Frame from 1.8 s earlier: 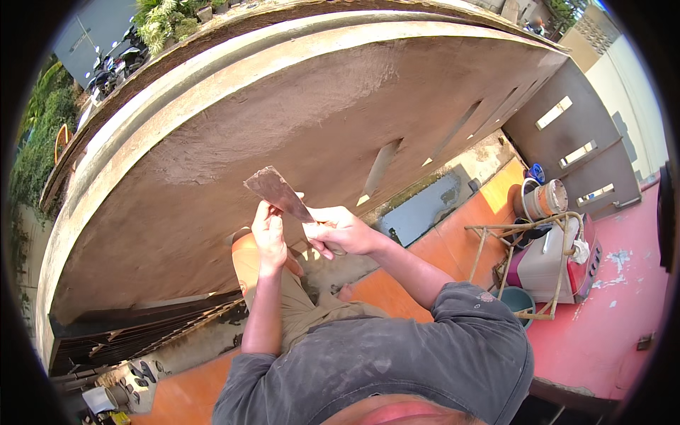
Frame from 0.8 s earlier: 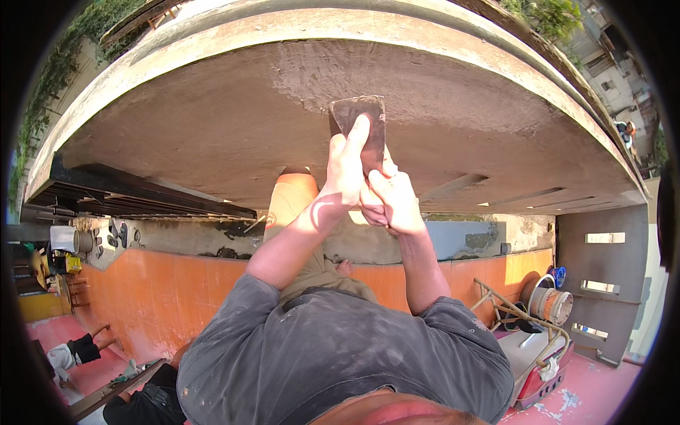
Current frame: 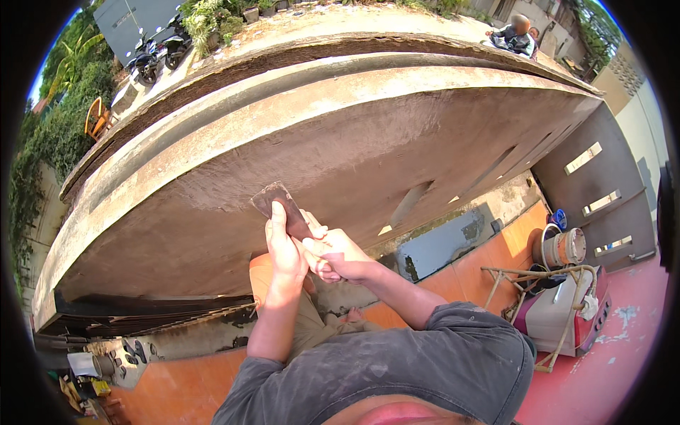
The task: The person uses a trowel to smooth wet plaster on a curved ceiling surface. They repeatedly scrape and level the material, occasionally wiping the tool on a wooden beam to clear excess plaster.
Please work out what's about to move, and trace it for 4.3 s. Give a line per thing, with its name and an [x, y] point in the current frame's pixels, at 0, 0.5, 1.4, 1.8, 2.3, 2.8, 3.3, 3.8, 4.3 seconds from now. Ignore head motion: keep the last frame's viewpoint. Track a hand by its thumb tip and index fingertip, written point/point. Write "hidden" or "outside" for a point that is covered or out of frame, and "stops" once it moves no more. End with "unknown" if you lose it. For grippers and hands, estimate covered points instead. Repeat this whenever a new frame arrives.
metal scraper trowel: [293, 220] [296, 219] [293, 217] [298, 216] [301, 217] [292, 216] [280, 216] stops
left hand: [267, 201]/[301, 223] [273, 202]/[305, 220] [266, 198]/[303, 217] [270, 199]/[305, 221] [273, 200]/[308, 220] [264, 200]/[298, 219] [251, 199]/[290, 225] [256, 195]/[285, 211] [254, 196]/[287, 213]
right hand: [304, 241]/[316, 259] [310, 245]/[325, 265] [305, 237]/[324, 261] [306, 238]/[322, 262] [310, 241]/[323, 260] [302, 238]/[316, 259] [291, 240]/[308, 263] [287, 239]/[301, 262] [287, 245]/[302, 268]

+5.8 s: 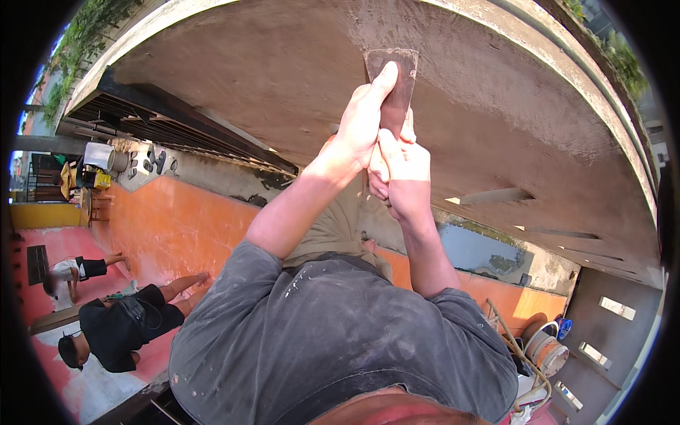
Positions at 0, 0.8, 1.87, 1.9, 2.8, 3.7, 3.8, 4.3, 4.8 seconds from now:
metal scraper trowel: [395, 104] [399, 102] [425, 140] [424, 141] [426, 135] [418, 131] [415, 124] [413, 124] [403, 102]
left hand: [385, 61]/[399, 108] [389, 63]/[408, 104] [404, 139]/[419, 122] [408, 138]/[424, 121] [407, 122]/[419, 114] [404, 112]/[412, 105] [402, 106]/[409, 98] [399, 107]/[410, 102] [387, 78]/[397, 70]
right hand: [382, 134]/[382, 166] [390, 132]/[387, 155] [441, 169]/[419, 138] [439, 170]/[417, 138] [430, 176]/[419, 136] [424, 170]/[410, 131] [420, 167]/[404, 125] [415, 164]/[405, 125] [406, 145]/[397, 100]

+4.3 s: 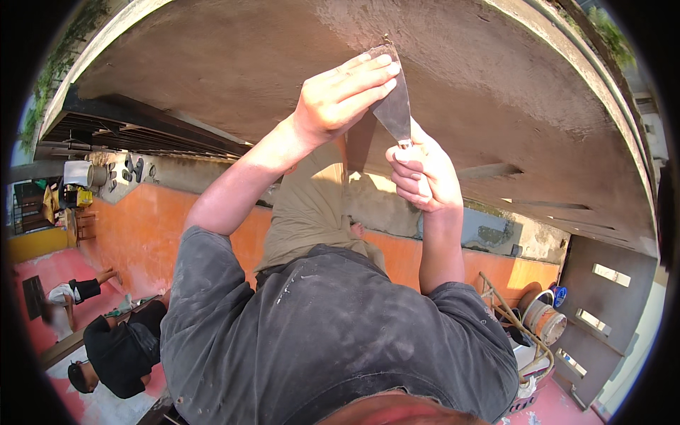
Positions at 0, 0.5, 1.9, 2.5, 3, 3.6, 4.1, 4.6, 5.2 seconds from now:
metal scraper trowel: [394, 108] [382, 86] [366, 90] [422, 120] [384, 123] [383, 99] [397, 98] [398, 108] [408, 113]
left hand: [379, 92]/[390, 85] [364, 62]/[375, 52] [340, 66]/[358, 57] [367, 157]/[378, 144] [368, 155]/[370, 127] [385, 112]/[386, 111] [396, 69]/[404, 104] [398, 77]/[410, 103] [409, 83]/[427, 109]
right hand: [400, 151]/[385, 109] [389, 131]/[376, 84] [373, 136]/[352, 85] [416, 162]/[420, 131] [377, 169]/[375, 133] [381, 145]/[375, 117] [396, 139]/[396, 126] [395, 143]/[394, 132] [400, 151]/[402, 158]

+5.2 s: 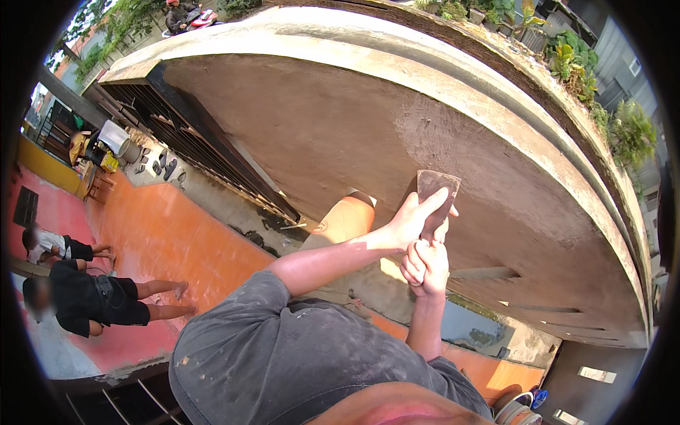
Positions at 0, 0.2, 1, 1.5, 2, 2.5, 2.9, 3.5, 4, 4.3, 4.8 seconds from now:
metal scraper trowel: [436, 212] [438, 216] [438, 219] [444, 221] [443, 213] [444, 207] [440, 194] [420, 167] [408, 169] [393, 141] [439, 229]
left hand: [443, 189]/[451, 213] [445, 193]/[450, 218] [448, 193]/[452, 220] [449, 192]/[455, 221] [443, 179]/[451, 217] [448, 170]/[453, 209] [445, 162]/[450, 202] [420, 124]/[431, 166] [407, 129]/[418, 171] [388, 103]/[404, 140] [448, 202]/[445, 230]
right hand: [421, 242]/[421, 248] [420, 244]/[421, 260] [423, 247]/[425, 261] [426, 246]/[432, 264] [420, 243]/[424, 252] [421, 233]/[425, 253] [420, 227]/[425, 248] [400, 195]/[406, 215] [388, 203]/[394, 216] [378, 177]/[382, 190] [420, 253]/[424, 256]

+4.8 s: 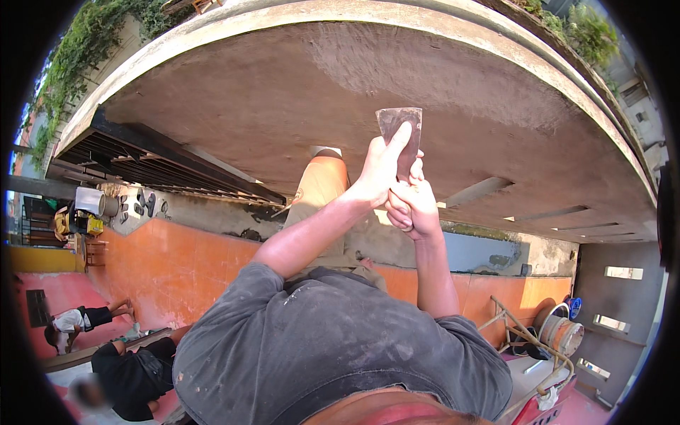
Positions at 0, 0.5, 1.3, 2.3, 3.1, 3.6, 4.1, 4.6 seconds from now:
metal scraper trowel: [407, 153] [399, 133] [400, 133] [399, 140] [416, 150] [431, 146] [418, 138] [414, 142]
left hand: [405, 123]/[414, 152] [397, 104]/[407, 138] [400, 102]/[410, 139] [396, 105]/[405, 139] [405, 119]/[429, 141] [416, 112]/[429, 135] [402, 106]/[423, 131] [396, 110]/[415, 133]
right hand: [396, 183]/[402, 185] [382, 167]/[392, 165] [382, 172]/[392, 181] [382, 173]/[392, 189] [407, 180]/[400, 177] [415, 174]/[414, 177] [406, 168]/[405, 179] [402, 167]/[405, 179]

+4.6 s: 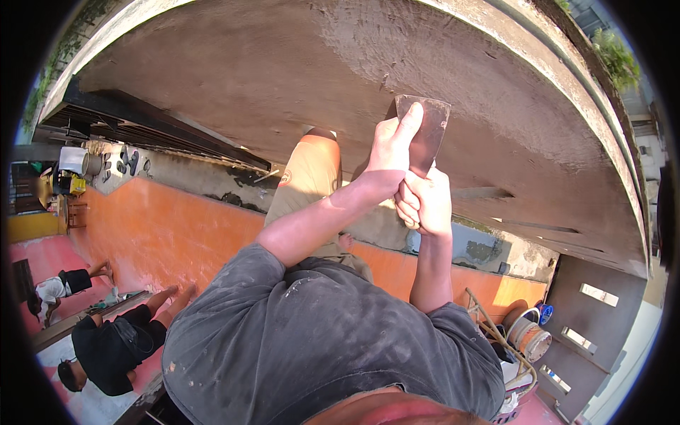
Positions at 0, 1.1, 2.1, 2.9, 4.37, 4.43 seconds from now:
metal scraper trowel: [424, 146] [400, 120] [374, 93] [362, 69] [370, 106] [369, 88]
left hand: [412, 107]/[427, 135] [386, 76]/[403, 114] [358, 44]/[385, 86] [356, 34]/[377, 57] [369, 101]/[376, 101] [367, 94]/[373, 94]
right hand: [406, 170]/[406, 185] [381, 149]/[383, 165] [358, 131]/[359, 151] [348, 105]/[348, 125] [354, 134]/[354, 144] [354, 127]/[352, 136]

